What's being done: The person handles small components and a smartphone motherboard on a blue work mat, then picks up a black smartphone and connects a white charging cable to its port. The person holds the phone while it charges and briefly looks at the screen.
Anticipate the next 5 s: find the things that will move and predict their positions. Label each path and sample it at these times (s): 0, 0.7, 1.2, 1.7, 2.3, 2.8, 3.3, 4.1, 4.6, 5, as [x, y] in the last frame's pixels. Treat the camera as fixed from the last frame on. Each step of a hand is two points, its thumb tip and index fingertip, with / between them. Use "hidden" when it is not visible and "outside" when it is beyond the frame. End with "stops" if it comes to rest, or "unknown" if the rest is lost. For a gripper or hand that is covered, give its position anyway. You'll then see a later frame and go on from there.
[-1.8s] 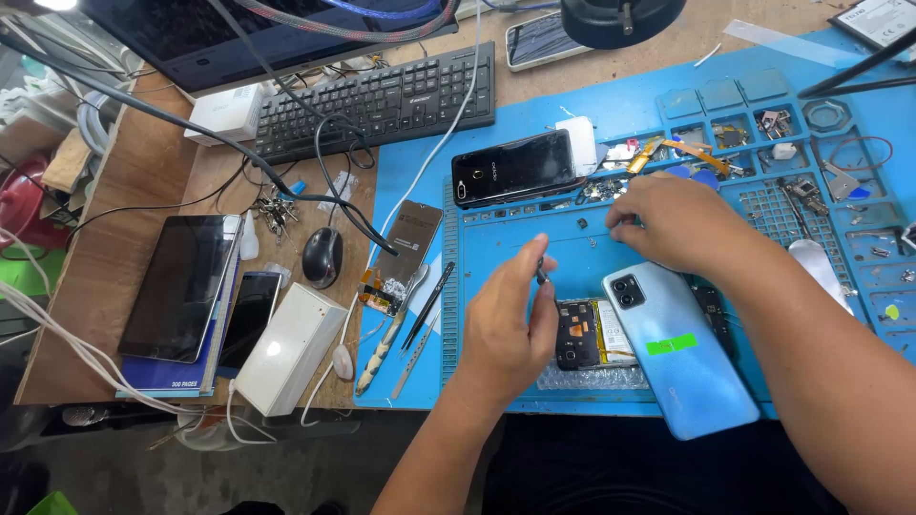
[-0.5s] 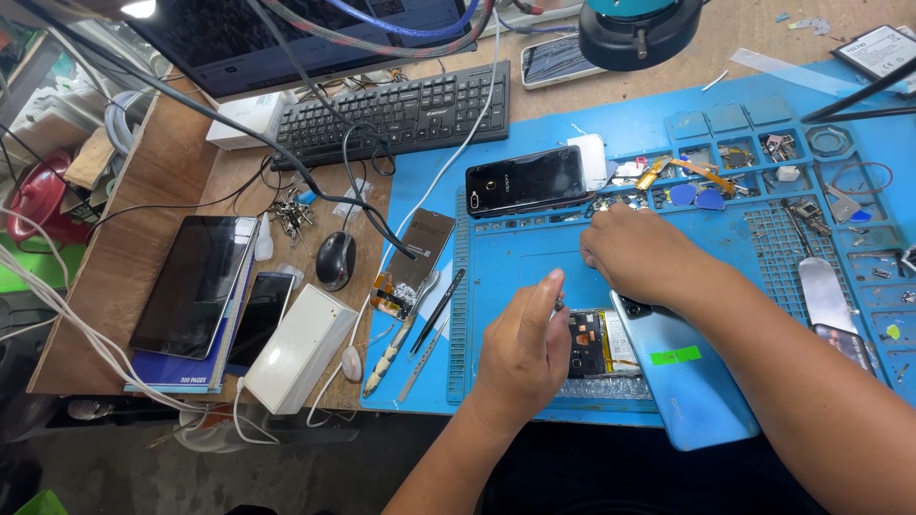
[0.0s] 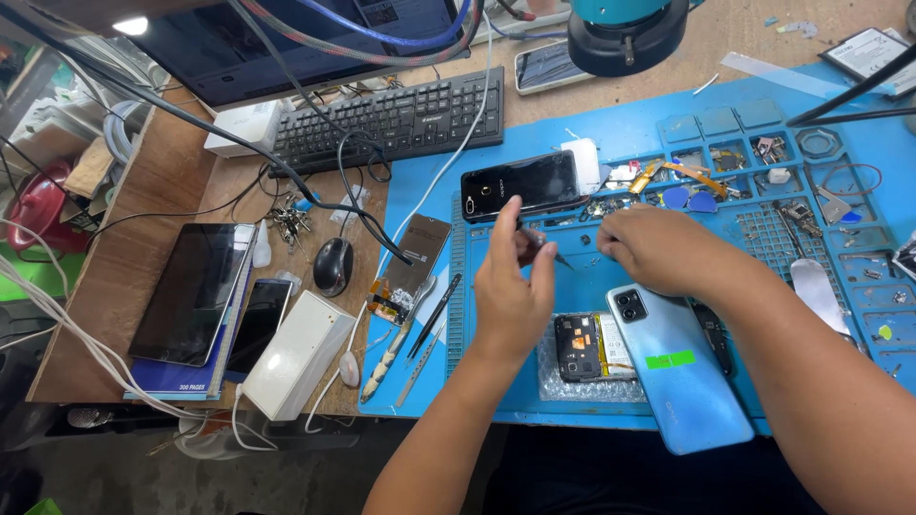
precision screwdriver: [544, 248] [538, 248] [523, 317] [531, 322] [534, 326] [518, 312] [537, 321] [557, 318] [547, 328] [541, 325]
left hand: [544, 247]/[513, 202] [541, 248]/[493, 202] [538, 323]/[510, 283] [547, 327]/[519, 292] [552, 333]/[522, 303] [532, 317]/[483, 282] [549, 324]/[521, 287] [554, 338]/[553, 296] [547, 330]/[544, 296] [537, 332]/[533, 292]
right hand: [608, 243]/[613, 257] [588, 270]/[594, 277] [583, 335]/[581, 323] [583, 337]/[585, 320] [580, 340]/[563, 318] [567, 336]/[571, 337] [579, 345]/[575, 339] [631, 249]/[623, 246] [594, 281]/[585, 287] [573, 328]/[560, 321]

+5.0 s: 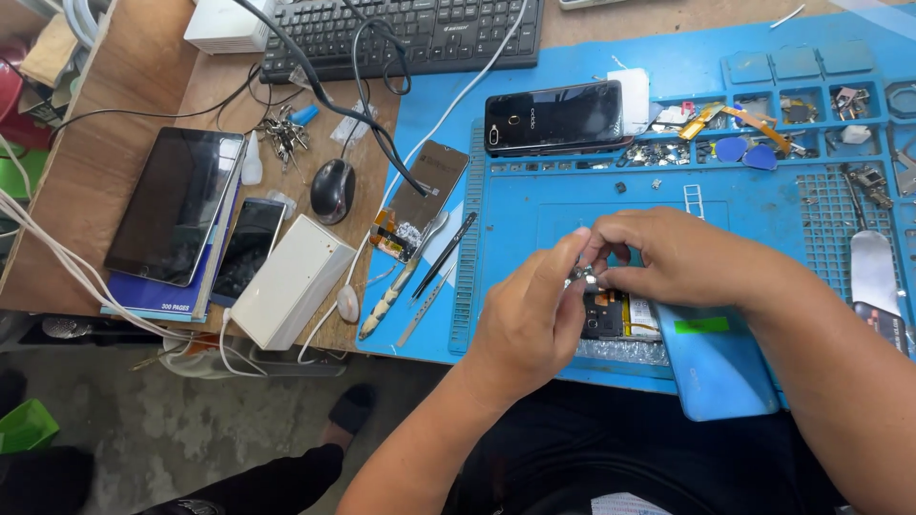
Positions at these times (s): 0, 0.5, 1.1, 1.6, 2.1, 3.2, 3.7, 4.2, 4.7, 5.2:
precision screwdriver: [581, 275] [548, 262] [555, 273] [542, 276] [555, 290] hidden [594, 292] [574, 296] [552, 300] [544, 306]
left hand: [572, 282]/[581, 237] [564, 266]/[518, 226] [572, 280]/[540, 243] [555, 285]/[505, 257] [569, 295]/[538, 265] [585, 319]/[606, 279] [583, 315]/[597, 270] [594, 309]/[619, 286] [570, 307]/[530, 256] [565, 313]/[519, 265]
right hand: [603, 281]/[589, 273] [601, 276]/[571, 251] [595, 289]/[559, 267] [597, 280]/[570, 252] [597, 300]/[566, 277] [638, 207]/[634, 213] [614, 282]/[604, 279] [603, 289]/[606, 290] [610, 320]/[602, 305] [606, 322]/[591, 300]

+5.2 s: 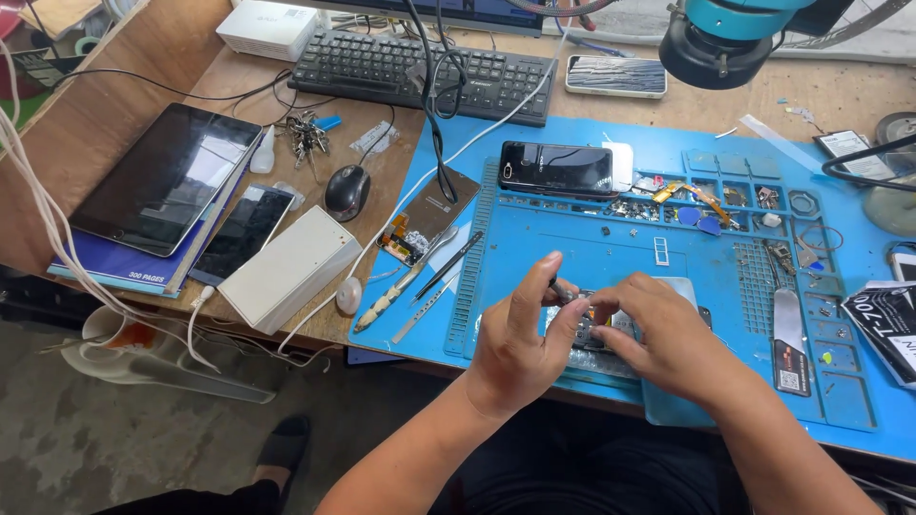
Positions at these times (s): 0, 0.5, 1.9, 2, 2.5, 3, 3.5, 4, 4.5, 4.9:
precision screwdriver: [567, 293] [567, 288] [582, 297] [583, 295] hidden hidden hidden [602, 307] [606, 312] [612, 312]
left hand: [580, 304]/[555, 254] [575, 299]/[555, 250] [584, 309]/[585, 264] [584, 307]/[586, 263] [617, 307]/[638, 272] [597, 303]/[626, 259] [601, 314]/[634, 262] [605, 307]/[589, 248] [614, 321]/[592, 269] [613, 327]/[619, 278]
right hand: [595, 331]/[584, 311] [593, 327]/[584, 307] [602, 333]/[589, 306] [603, 333]/[590, 306] [606, 318]/[596, 261] [626, 249]/[621, 247] [611, 253]/[620, 252] [628, 337]/[619, 313] [622, 341]/[617, 320] [614, 338]/[598, 308]

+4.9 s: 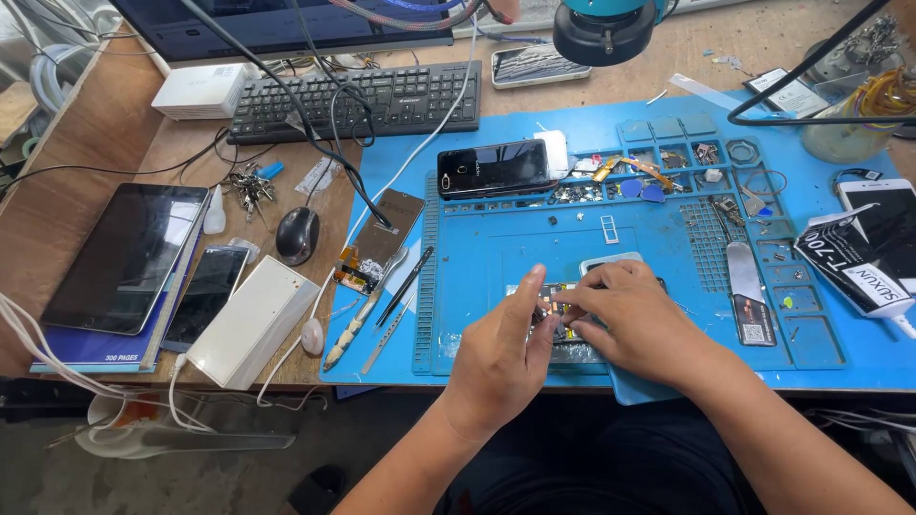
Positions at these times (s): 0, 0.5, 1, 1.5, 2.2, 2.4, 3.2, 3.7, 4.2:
precision screwdriver: [545, 308] hidden hidden hidden hidden [557, 303] [516, 309] [527, 316] [539, 310]
light blue phone back cover with green sticker: [635, 378] [635, 378] [635, 378] [648, 331] [578, 302] stops
left hand: [553, 321]/[540, 275] [563, 323]/[581, 279] [567, 314]/[589, 275] [582, 331]/[588, 295] [575, 333]/[588, 289] [564, 323]/[556, 281] [536, 315]/[492, 275] [543, 320]/[517, 283] [540, 319]/[530, 281]
right hand: [572, 327]/[552, 300] [575, 331]/[553, 301] [569, 337]/[537, 294] [600, 269]/[591, 263] [560, 242]/[564, 246] [574, 242]/[569, 246] [572, 330]/[551, 297] [570, 337]/[541, 292] [576, 327]/[552, 308]

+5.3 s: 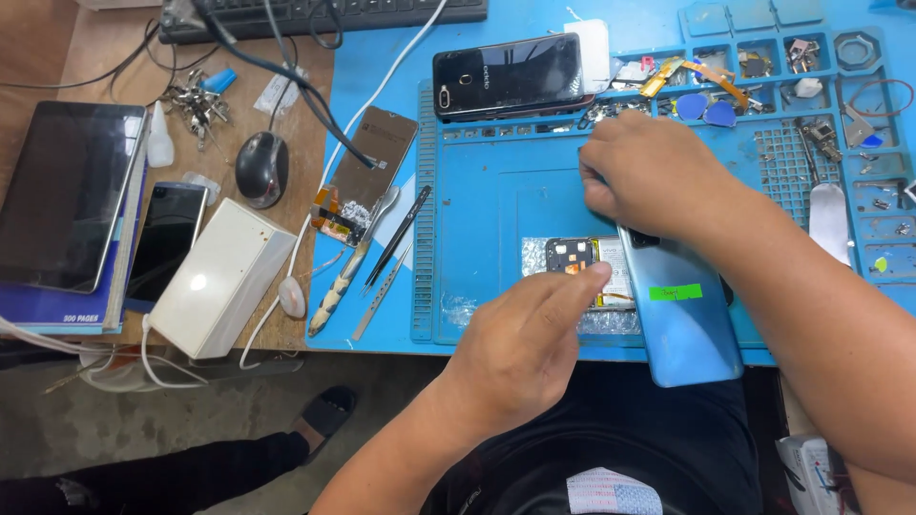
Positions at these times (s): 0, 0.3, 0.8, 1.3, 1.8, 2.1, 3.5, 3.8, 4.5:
precision screwdriver: hidden hidden hidden [543, 337] [527, 325] [533, 307] [523, 316] [527, 315] hidden
left hand: [579, 301]/[600, 274] [606, 303]/[628, 276] [577, 310]/[608, 258] [574, 327]/[521, 283] [555, 313]/[513, 274] [552, 296]/[532, 260] [550, 301]/[505, 263] [551, 302]/[518, 264] [551, 287]/[541, 244]
right hand: [599, 185]/[602, 186] [617, 256]/[611, 244] [636, 315]/[625, 306] [615, 322]/[618, 306] [593, 310]/[586, 287] [603, 304]/[570, 253] [586, 308]/[586, 299] [577, 309]/[595, 306] [589, 297]/[578, 278]

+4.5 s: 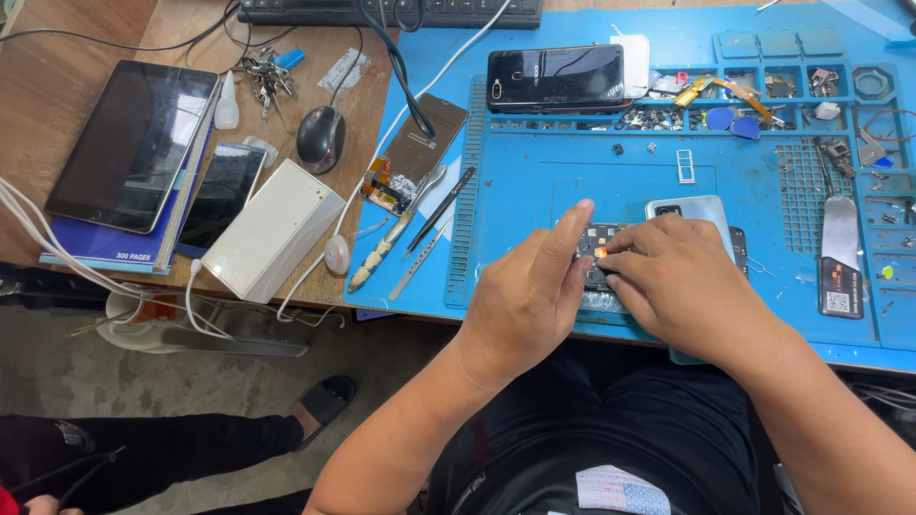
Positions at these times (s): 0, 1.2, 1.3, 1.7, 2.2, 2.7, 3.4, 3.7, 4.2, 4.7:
light blue phone back cover with green sticker: [693, 215] [693, 215] [693, 215] [693, 215] [693, 215] [693, 215] [693, 288] [699, 280] [666, 269] [683, 265]
opened black smartphone: [603, 255] [603, 255] [603, 255] [603, 255] [603, 255] [603, 255] [603, 255] [603, 255] [672, 283] [707, 273]
left hand: [583, 259]/[583, 210] [611, 258]/[649, 239] [624, 268]/[657, 245] [607, 273]/[650, 230] [605, 262]/[650, 236] [610, 284]/[645, 230] [504, 226]/[517, 168] [570, 257]/[576, 223] [546, 279]/[529, 233] [555, 266]/[566, 243]
right hand: [611, 282]/[603, 265] [612, 283]/[583, 265] [629, 282]/[593, 250] [617, 271]/[608, 221] [617, 280]/[601, 219] [616, 284]/[595, 231] [670, 300]/[701, 252] [671, 329]/[715, 261] [702, 310]/[673, 224] [698, 302]/[729, 255]

